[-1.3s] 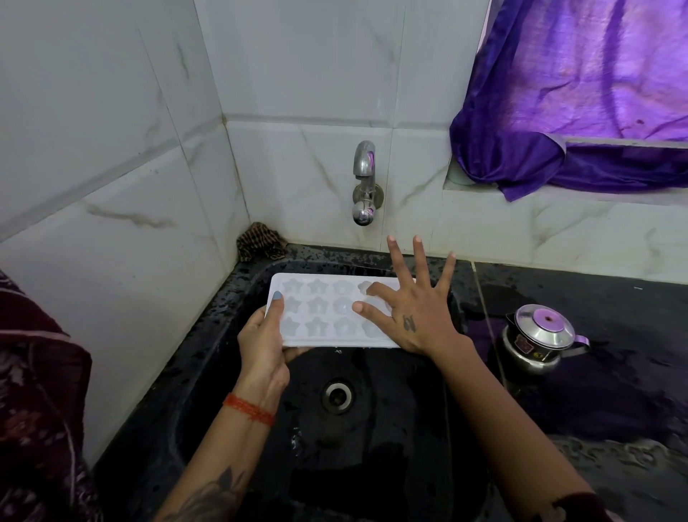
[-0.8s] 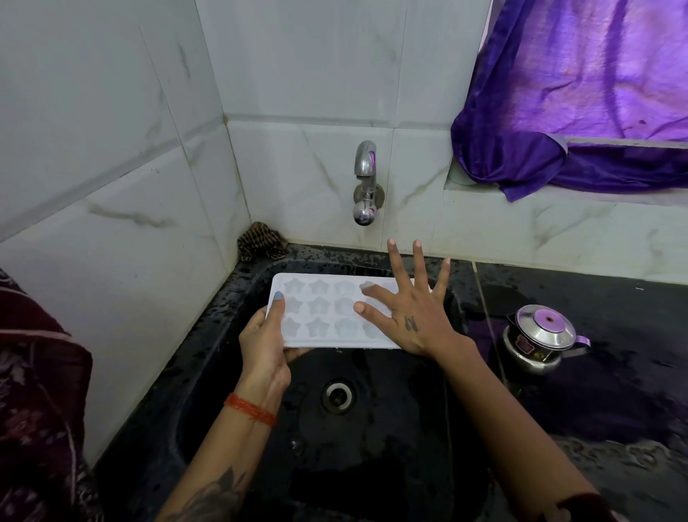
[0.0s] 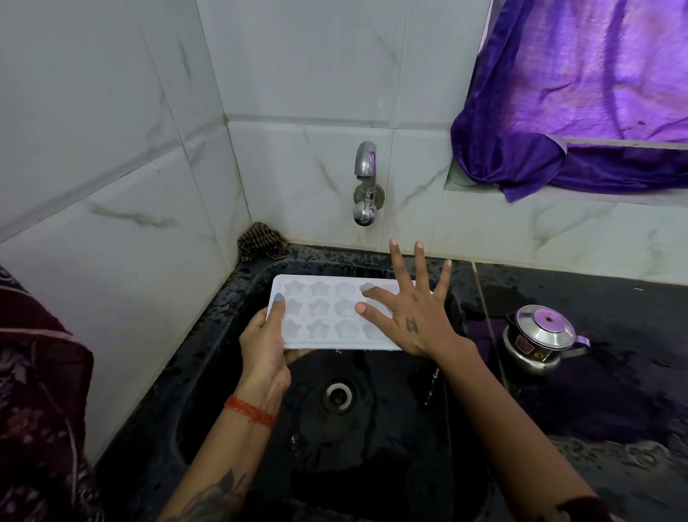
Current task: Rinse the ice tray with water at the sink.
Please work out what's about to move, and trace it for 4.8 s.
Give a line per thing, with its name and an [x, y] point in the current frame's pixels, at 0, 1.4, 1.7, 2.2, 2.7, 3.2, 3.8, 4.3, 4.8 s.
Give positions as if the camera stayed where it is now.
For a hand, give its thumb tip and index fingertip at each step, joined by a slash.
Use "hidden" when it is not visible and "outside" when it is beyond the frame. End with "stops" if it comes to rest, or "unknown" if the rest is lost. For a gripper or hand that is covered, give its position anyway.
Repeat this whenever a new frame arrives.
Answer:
right hand: [358, 302]/[357, 291] [338, 301]/[338, 291] [336, 303]/[343, 290] [335, 301]/[337, 291] [337, 302]/[338, 289] [314, 303]/[321, 289] [311, 301]/[320, 291] [313, 299]/[314, 289] [313, 302]/[313, 290]

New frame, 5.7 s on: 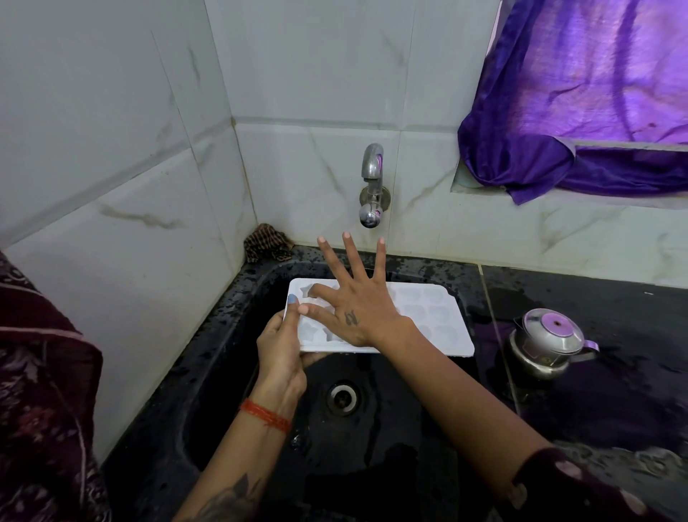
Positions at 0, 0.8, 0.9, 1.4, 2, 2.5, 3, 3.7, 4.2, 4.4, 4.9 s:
white plastic ice tray: [375, 316] [373, 318] [373, 318] [361, 314] [351, 315] stops
left hand: [297, 294]/[308, 301] [295, 291]/[307, 302] [296, 292]/[308, 303] [284, 294]/[297, 302] [277, 296]/[287, 305] stops
right hand: [296, 306]/[304, 292] [293, 304]/[303, 294] [292, 302]/[304, 292] [326, 301]/[326, 274] [409, 317]/[412, 308] [402, 314]/[406, 314] [406, 313]/[403, 303] [403, 316]/[410, 313] [405, 321]/[404, 312] [403, 319]/[410, 319] [404, 320]/[402, 311]

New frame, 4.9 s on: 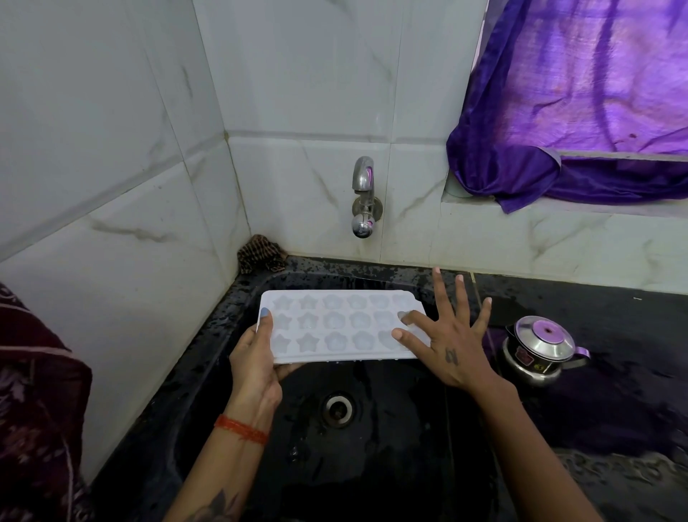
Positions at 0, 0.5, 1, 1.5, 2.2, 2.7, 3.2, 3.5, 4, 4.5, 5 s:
right hand: [396, 331]/[395, 321] [394, 326]/[397, 311] [383, 330]/[371, 314] [383, 331]/[382, 323] [379, 335]/[385, 328] [381, 333]/[376, 322] [382, 333]/[380, 322] [382, 335]/[377, 323] [383, 334]/[379, 322] [382, 333]/[385, 328] [367, 326]/[366, 319]

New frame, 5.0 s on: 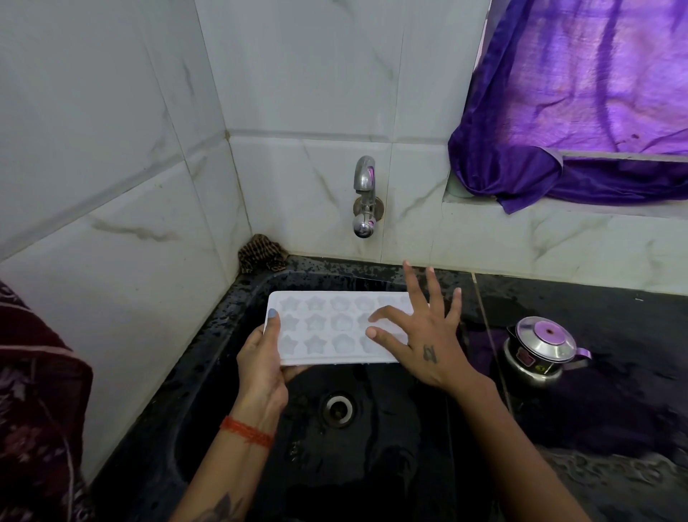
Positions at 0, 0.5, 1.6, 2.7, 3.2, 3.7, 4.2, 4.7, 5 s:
right hand: [368, 326]/[367, 319] [359, 339]/[358, 327] [359, 340]/[371, 332] [343, 336]/[344, 321] [339, 340]/[339, 330] [340, 341]/[339, 323] [339, 341]/[348, 332] [339, 343]/[338, 327] [338, 344]/[346, 334]

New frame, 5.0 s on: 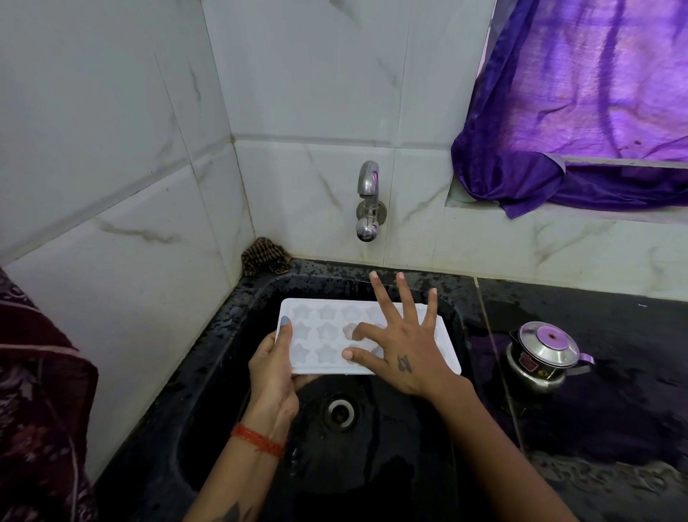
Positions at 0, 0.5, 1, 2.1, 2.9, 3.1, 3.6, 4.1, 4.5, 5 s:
white plastic ice tray: [364, 336] [365, 336] [367, 335] [371, 337] [375, 334] stops
left hand: [289, 315]/[300, 322] [289, 314]/[301, 323] [292, 313]/[304, 321] [294, 314]/[307, 322] [298, 311]/[311, 320] [299, 312]/[311, 320] [299, 312]/[311, 321] [300, 314]/[313, 320] stops
right hand: [341, 347]/[348, 337] [340, 339]/[342, 320] [321, 343]/[318, 328] [320, 346]/[328, 336] [325, 344]/[333, 333] [325, 344]/[327, 328] [326, 345]/[333, 334] [308, 339]/[313, 325] [300, 343]/[299, 330] [300, 343]/[300, 326]

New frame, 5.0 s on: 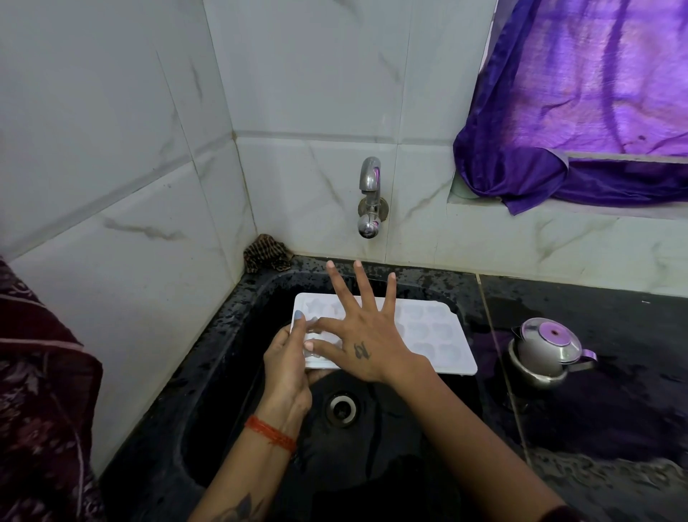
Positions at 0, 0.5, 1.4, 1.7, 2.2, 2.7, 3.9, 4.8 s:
white plastic ice tray: [380, 333] [383, 334] [372, 328] [357, 321] [354, 319] stops
left hand: [302, 309]/[319, 318] [305, 310]/[318, 319] [296, 307]/[308, 315] [284, 304]/[293, 311] [279, 303]/[290, 309] [281, 299]/[292, 307] stops
right hand: [303, 339]/[302, 322] [303, 338]/[314, 332] [335, 341]/[336, 314] [403, 328]/[411, 314] [411, 332]/[412, 334] [410, 332]/[422, 343] [412, 326]/[406, 326] [413, 327]/[406, 324]

